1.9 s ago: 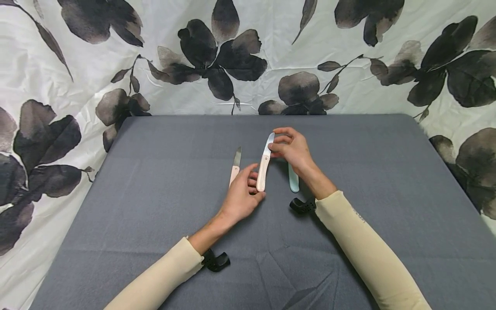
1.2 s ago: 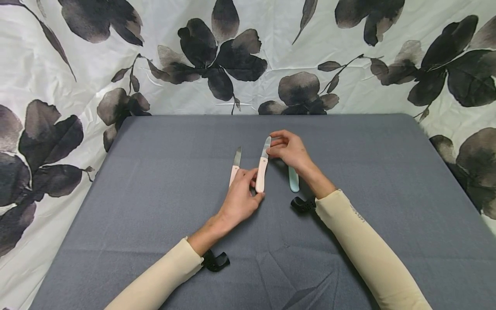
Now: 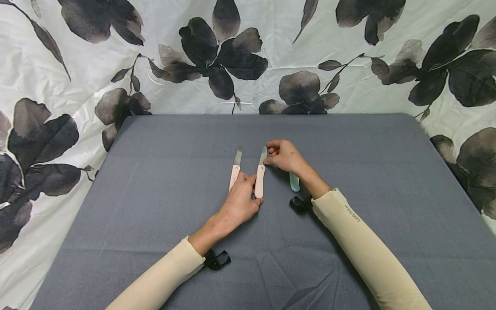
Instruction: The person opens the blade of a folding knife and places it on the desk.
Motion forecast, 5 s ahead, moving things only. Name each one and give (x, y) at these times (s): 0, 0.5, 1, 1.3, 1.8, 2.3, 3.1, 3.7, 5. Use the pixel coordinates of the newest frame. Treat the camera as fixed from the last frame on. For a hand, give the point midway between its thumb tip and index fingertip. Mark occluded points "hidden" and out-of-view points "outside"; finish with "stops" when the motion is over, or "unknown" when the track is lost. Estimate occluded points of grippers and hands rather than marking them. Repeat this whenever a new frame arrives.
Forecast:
light blue folding knife: (295, 180) (295, 180) (295, 180) (295, 180) (295, 180) (295, 180) (295, 180) (292, 177) (288, 169)
left hand: (268, 191) (267, 191) (268, 192) (268, 191) (274, 183) (286, 182) (293, 183) (295, 184) (293, 176)
right hand: (271, 153) (271, 154) (271, 154) (271, 154) (278, 146) (291, 147) (294, 156) (296, 161) (295, 152)

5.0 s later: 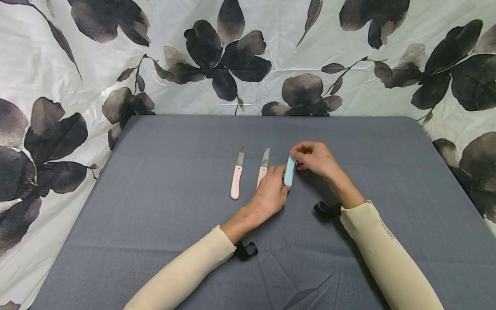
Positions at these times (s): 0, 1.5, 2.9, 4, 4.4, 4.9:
light blue folding knife: (290, 171) (287, 159) (287, 161) stops
left hand: (295, 177) (291, 165) stops

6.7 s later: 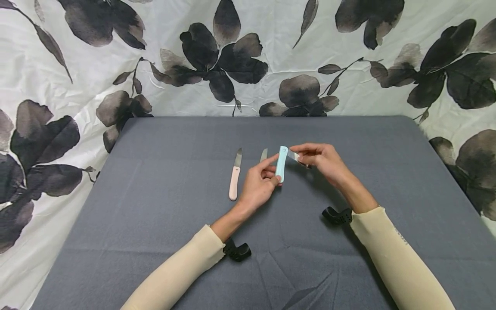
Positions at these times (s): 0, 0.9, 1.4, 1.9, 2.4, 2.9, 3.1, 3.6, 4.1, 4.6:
light blue folding knife: (282, 160) (284, 166) (286, 167) (284, 162) (285, 161) (284, 159) (286, 158) (288, 158) (288, 161) (292, 166)
left hand: (286, 166) (288, 173) (288, 175) (289, 170) (291, 170) (291, 169) (292, 169) (293, 169) (294, 173) (296, 178)
right hand: (301, 153) (305, 156) (304, 155) (308, 147) (310, 148) (310, 146) (311, 144) (311, 140) stops

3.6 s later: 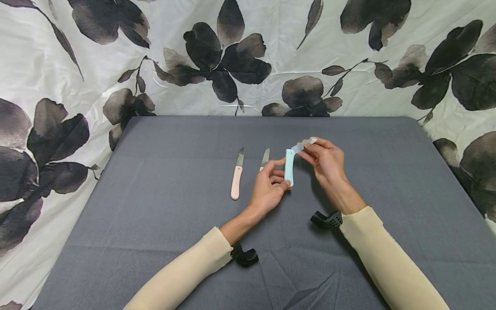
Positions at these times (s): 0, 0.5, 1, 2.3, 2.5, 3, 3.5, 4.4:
light blue folding knife: (290, 159) (291, 162) (294, 167) (297, 169) (298, 168) (296, 171) (296, 173) (297, 179)
left hand: (295, 171) (296, 174) (298, 180) (301, 181) (301, 179) (302, 184) (301, 186) (304, 193)
right hand: (313, 141) (313, 140) (312, 141) (308, 141) (307, 141) (309, 144) (310, 147) (310, 154)

